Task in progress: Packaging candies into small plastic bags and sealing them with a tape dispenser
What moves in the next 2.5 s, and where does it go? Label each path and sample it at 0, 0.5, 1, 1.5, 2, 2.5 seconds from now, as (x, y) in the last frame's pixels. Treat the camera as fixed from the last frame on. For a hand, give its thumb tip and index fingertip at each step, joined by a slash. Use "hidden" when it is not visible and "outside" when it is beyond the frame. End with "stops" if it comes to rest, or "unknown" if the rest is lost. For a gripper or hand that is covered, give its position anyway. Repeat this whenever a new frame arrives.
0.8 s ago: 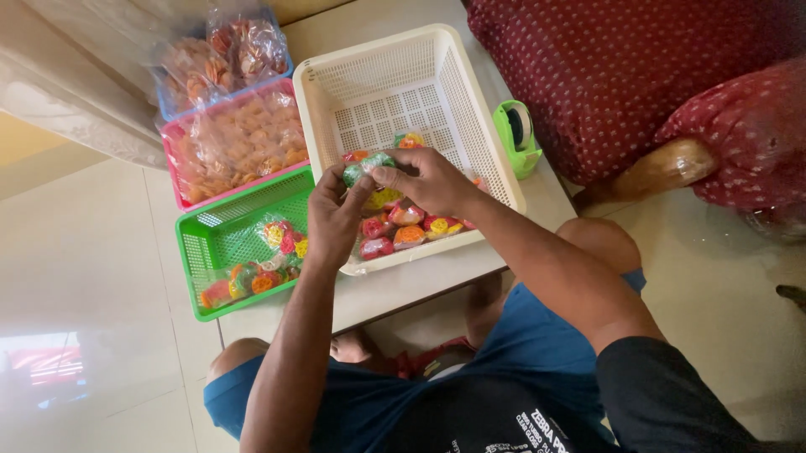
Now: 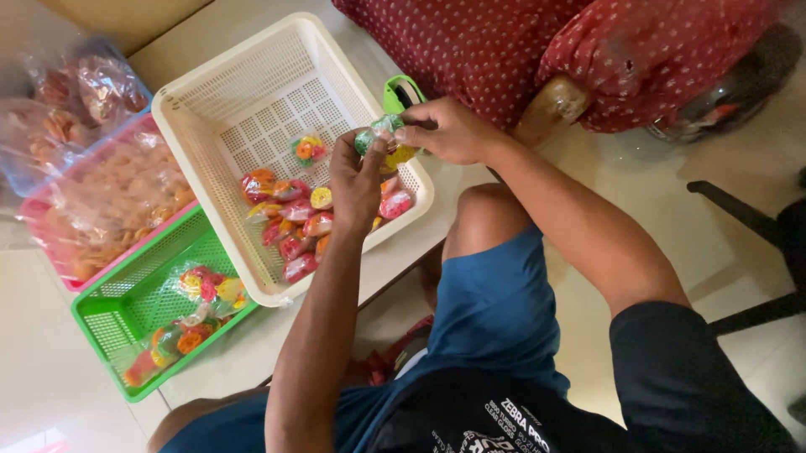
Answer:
left hand: (378, 140)/(370, 130) (396, 132)/(387, 126) (395, 133)/(386, 127) (393, 133)/(384, 128) (393, 133)/(384, 127) (395, 133)/(390, 132)
right hand: (395, 133)/(389, 129) (441, 116)/(431, 115) (426, 123)/(423, 126) (427, 115)/(429, 122) (431, 125)/(437, 130) (434, 136)/(434, 140)

